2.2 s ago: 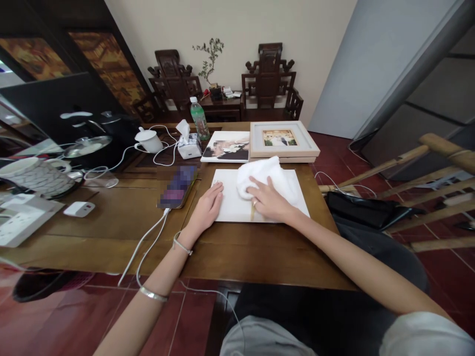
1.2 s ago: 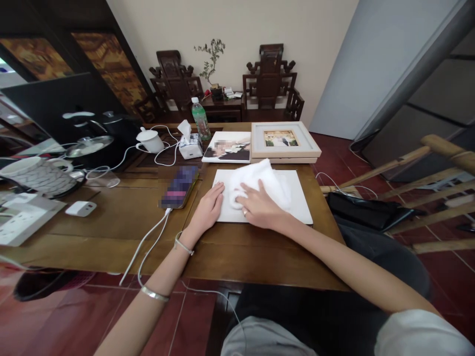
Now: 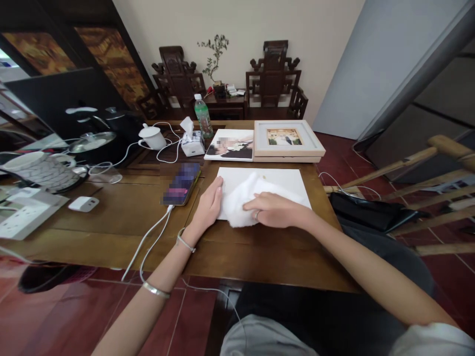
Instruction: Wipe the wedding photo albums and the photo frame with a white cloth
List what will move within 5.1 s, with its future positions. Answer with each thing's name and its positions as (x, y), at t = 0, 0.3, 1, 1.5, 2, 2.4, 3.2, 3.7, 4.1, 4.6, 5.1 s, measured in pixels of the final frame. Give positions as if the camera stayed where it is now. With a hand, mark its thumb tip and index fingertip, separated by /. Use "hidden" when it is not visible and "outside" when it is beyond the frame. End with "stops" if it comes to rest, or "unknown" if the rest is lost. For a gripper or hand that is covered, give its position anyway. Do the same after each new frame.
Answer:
white cloth: (255, 199) (259, 168) (301, 180) (302, 196) (295, 181) (299, 198) (293, 177) (315, 198) (332, 215) (325, 192) (313, 216)
black wedding photo album with white back: (262, 195) (262, 195) (262, 195) (262, 195) (262, 195) (262, 195) (255, 163) (264, 192) (272, 215) (239, 218) (219, 213)
left hand: (222, 188)/(225, 180) (227, 192)/(230, 185) (228, 196)/(230, 186) (228, 196)/(229, 186) (226, 196)/(225, 183) (219, 188)/(216, 177) (181, 182)/(194, 140) (241, 218)/(248, 216) (243, 249)/(240, 223) (215, 256)/(211, 236) (196, 254)/(191, 240)
right hand: (257, 213)/(253, 221) (247, 179)/(241, 181) (296, 185)/(293, 187) (309, 213)/(315, 219) (289, 200)/(282, 201) (304, 226)/(299, 232) (288, 202)/(296, 204) unknown

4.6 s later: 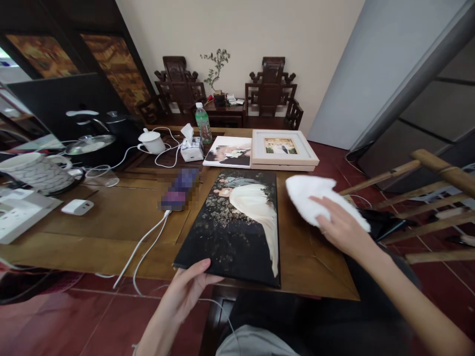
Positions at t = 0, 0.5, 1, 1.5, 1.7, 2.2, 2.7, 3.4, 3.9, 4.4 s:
white cloth: (319, 200) (307, 222) stops
black wedding photo album with white back: (236, 223) (217, 219) (212, 214) (209, 212) (210, 209) (205, 180) (219, 162) (223, 163) (224, 164) (226, 167)
white wedding photo album: (229, 151) (229, 151) (227, 151) (227, 148) (221, 141) (224, 138) (225, 129) (225, 143) (227, 145) (229, 148)
left hand: (211, 261)/(208, 242) (191, 259)/(187, 246) (191, 245)/(186, 225) (184, 239)/(184, 222) (184, 234)/(184, 218) (182, 201)/(182, 193) (204, 170)/(206, 166) (223, 166)/(224, 167) (224, 162)/(226, 162) (223, 159)/(224, 160)
right hand: (320, 222)/(316, 227) (282, 202)/(281, 207) (234, 167)/(235, 161) (234, 160)/(233, 156) (234, 148)/(233, 146) (244, 140)/(235, 139) (248, 135)/(240, 132) (237, 152)/(231, 148) (234, 161)/(231, 154) (290, 141)/(287, 139)

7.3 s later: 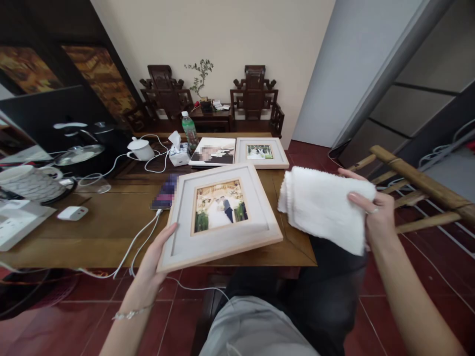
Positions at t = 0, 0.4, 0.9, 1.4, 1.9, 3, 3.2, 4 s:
white cloth: (325, 206) (334, 189) (278, 201) (277, 200) (239, 169) (283, 184) (279, 178) (271, 179)
light wooden frame with golden-toned wedding photo: (220, 208) (241, 201) (245, 199) stops
left hand: (180, 228)/(185, 220) (209, 209)/(210, 208) (218, 203)/(218, 205) (216, 208)/(229, 196) (215, 206)/(228, 200) (218, 203)/(225, 192) stops
right hand: (349, 191)/(343, 187) (330, 193)/(335, 195) (284, 225)/(265, 220) (283, 222)/(266, 213) (234, 182)/(225, 182) (282, 199)/(267, 192) (278, 192)/(265, 186) (269, 194)/(255, 184)

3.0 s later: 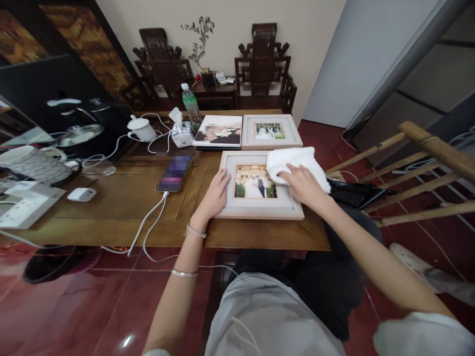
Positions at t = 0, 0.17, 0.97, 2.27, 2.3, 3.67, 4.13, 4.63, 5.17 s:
white cloth: (297, 167) (293, 160) (283, 162) (278, 170) (279, 174) (267, 185) (251, 153) (275, 188) (256, 191)
left hand: (226, 187)/(233, 175) (224, 187)/(233, 175) (227, 186)/(233, 175) (224, 187)/(233, 174) (225, 187)/(233, 174) (225, 186)/(232, 174) (228, 182)/(227, 167) (230, 183)/(231, 173) (228, 184)/(231, 172)
right hand: (295, 183)/(278, 175) (291, 175)/(276, 169) (281, 177)/(265, 167) (275, 189)/(258, 183) (277, 194)/(258, 188) (266, 205)/(244, 199) (241, 171)/(233, 168) (264, 211)/(254, 210) (239, 210)/(237, 211)

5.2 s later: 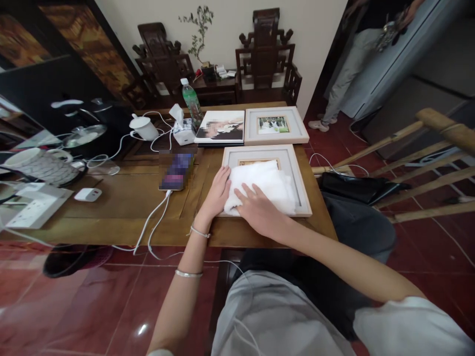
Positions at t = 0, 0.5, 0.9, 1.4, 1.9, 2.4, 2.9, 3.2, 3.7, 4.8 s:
white cloth: (260, 188) (317, 175) (307, 156) (297, 179) (260, 143) (316, 169) (304, 160) (285, 145) (289, 197) (278, 190)
right hand: (243, 209)/(241, 209) (311, 196)/(295, 197) (301, 173)/(287, 171) (301, 197)/(277, 192) (253, 157)/(245, 158) (307, 187)/(296, 188) (300, 176)/(284, 174) (280, 161)/(269, 157) (284, 220)/(265, 215) (280, 211)/(256, 205)

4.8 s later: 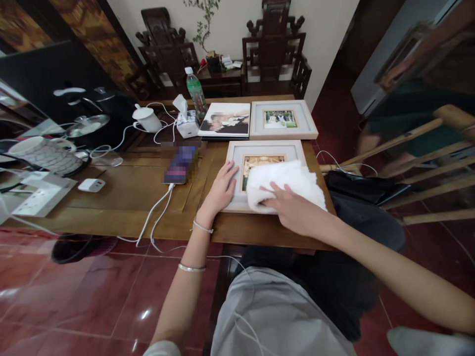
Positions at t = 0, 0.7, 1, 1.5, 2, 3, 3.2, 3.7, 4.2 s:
white cloth: (284, 187) (292, 175) (284, 188) (285, 144) (271, 188) (303, 179) (289, 179) (298, 182) (313, 152)
right hand: (285, 208)/(261, 202) (288, 195)/(267, 191) (286, 208)/(259, 205) (280, 165)/(265, 162) (269, 210)/(247, 207) (301, 202)/(281, 203) (282, 202)/(263, 203) (287, 206)/(275, 207) (307, 171)/(291, 168)

